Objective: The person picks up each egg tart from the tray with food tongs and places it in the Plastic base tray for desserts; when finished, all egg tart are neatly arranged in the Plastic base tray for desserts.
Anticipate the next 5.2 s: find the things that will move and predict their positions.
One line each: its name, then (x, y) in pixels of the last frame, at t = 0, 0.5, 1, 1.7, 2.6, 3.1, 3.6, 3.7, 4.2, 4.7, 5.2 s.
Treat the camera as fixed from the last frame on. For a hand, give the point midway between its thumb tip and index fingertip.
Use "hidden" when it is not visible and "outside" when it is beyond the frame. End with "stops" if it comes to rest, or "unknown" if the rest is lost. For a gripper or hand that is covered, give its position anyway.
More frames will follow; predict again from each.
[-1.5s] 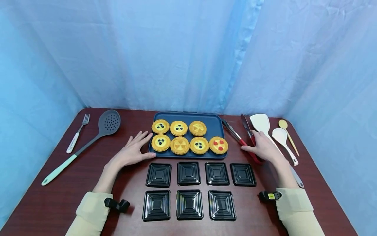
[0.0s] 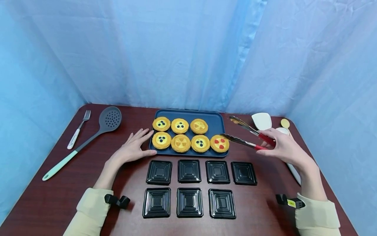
red-handled metal tongs: (250, 136) (245, 145) (244, 148) (242, 149) (242, 149) (242, 149) (243, 145) (237, 145) (189, 162) (184, 165) (182, 167)
egg tart with red fruit: (220, 144) (220, 144) (220, 144) (220, 144) (220, 143) (220, 143) (219, 138) (212, 138) (163, 164) (160, 168) (159, 169)
right hand: (259, 143) (255, 150) (253, 152) (251, 153) (252, 153) (252, 152) (252, 150) (245, 150) (203, 166) (197, 169) (195, 169)

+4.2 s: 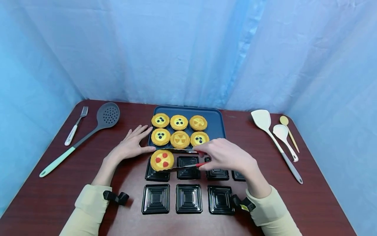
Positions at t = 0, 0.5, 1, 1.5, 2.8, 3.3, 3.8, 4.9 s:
red-handled metal tongs: (188, 159) (184, 162) (182, 163) (181, 164) (223, 144) stops
right hand: (203, 163) (196, 166) (194, 166) (194, 165) (233, 147) stops

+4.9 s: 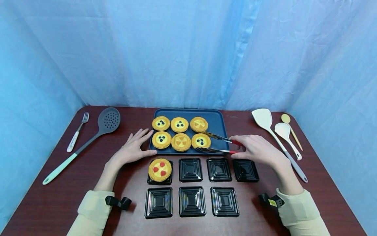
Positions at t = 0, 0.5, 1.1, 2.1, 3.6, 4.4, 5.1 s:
red-handled metal tongs: (222, 145) (225, 145) (217, 163) (216, 165) (216, 166) (220, 135) (219, 131)
egg tart with blueberries: (201, 142) (202, 141) (191, 163) (190, 167) stops
right hand: (233, 148) (234, 149) (227, 163) (225, 166) (225, 167) (229, 138) (226, 134)

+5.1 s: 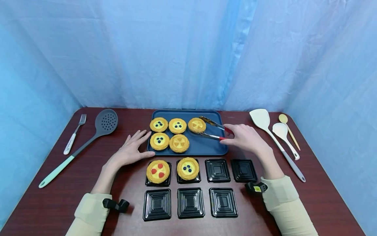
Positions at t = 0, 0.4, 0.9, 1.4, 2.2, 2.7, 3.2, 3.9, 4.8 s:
red-handled metal tongs: (217, 131) (214, 131) (214, 131) (214, 131) (216, 131) (236, 141) (247, 162) (247, 167) (246, 167)
egg tart with yellow fruit: (197, 125) (197, 125) (197, 125) (197, 126) (198, 126) (212, 137) (219, 159) (219, 165) (219, 166)
right hand: (224, 135) (224, 136) (225, 136) (225, 137) (226, 136) (246, 146) (258, 164) (257, 169) (256, 169)

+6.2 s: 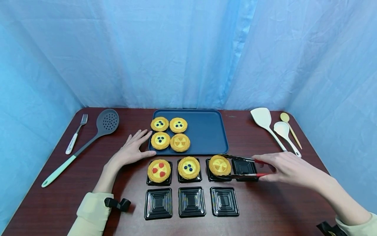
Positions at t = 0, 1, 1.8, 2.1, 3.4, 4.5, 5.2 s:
red-handled metal tongs: (247, 167) (248, 167) (217, 138) (205, 139) (200, 138) stops
right hand: (257, 169) (258, 169) (228, 141) (218, 142) (210, 138) stops

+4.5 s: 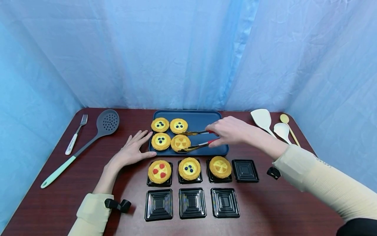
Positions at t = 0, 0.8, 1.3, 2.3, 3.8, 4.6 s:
red-handled metal tongs: (201, 139) (200, 139) (204, 138) (277, 161) (277, 168) (277, 168)
egg tart with yellow fruit: (181, 144) (180, 144) (183, 142) (246, 159) (247, 166) (247, 166)
right hand: (210, 139) (211, 139) (214, 138) (287, 164) (287, 171) (286, 170)

